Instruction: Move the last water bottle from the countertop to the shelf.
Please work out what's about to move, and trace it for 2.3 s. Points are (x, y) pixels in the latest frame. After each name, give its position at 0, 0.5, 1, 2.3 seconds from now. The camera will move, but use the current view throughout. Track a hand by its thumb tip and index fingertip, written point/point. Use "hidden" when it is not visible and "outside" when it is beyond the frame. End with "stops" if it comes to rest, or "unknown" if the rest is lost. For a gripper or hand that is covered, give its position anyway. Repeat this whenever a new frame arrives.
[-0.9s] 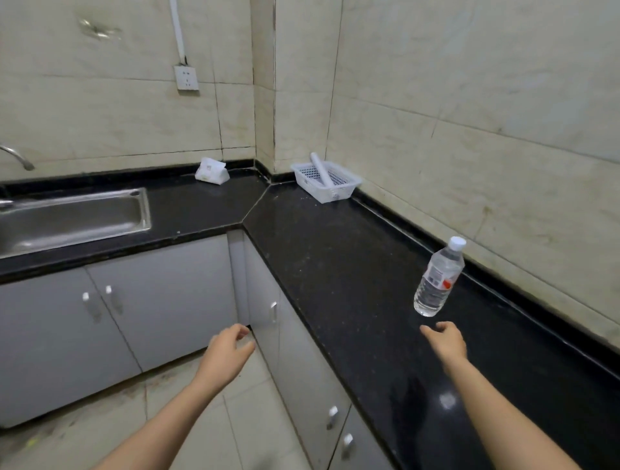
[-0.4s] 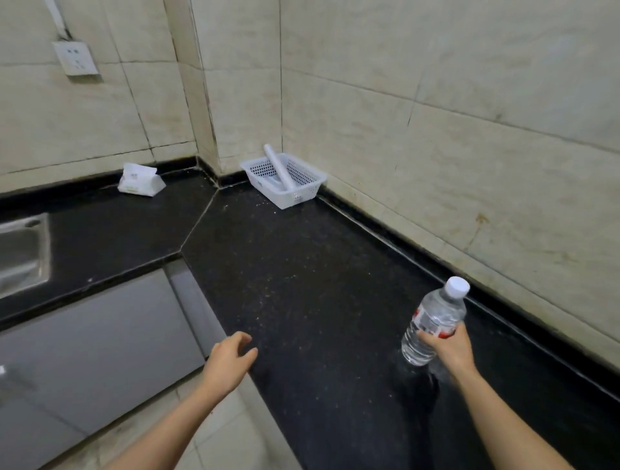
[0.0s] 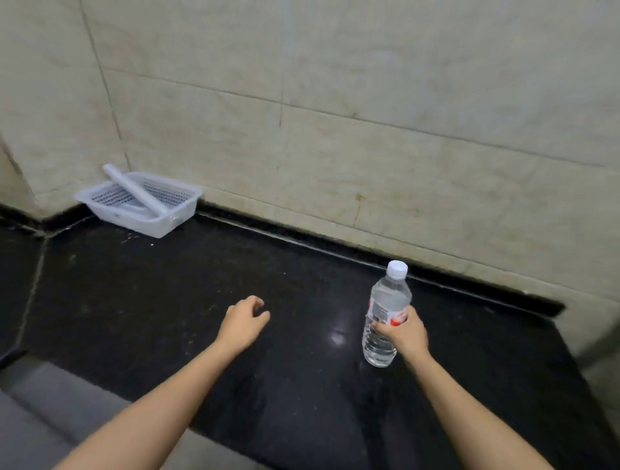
clear water bottle with white cap and red label: (387, 315) outside hidden outside
left hand: (265, 312)/(261, 305) (406, 365)/(406, 351) outside outside
right hand: (371, 326)/(390, 313) outside unknown

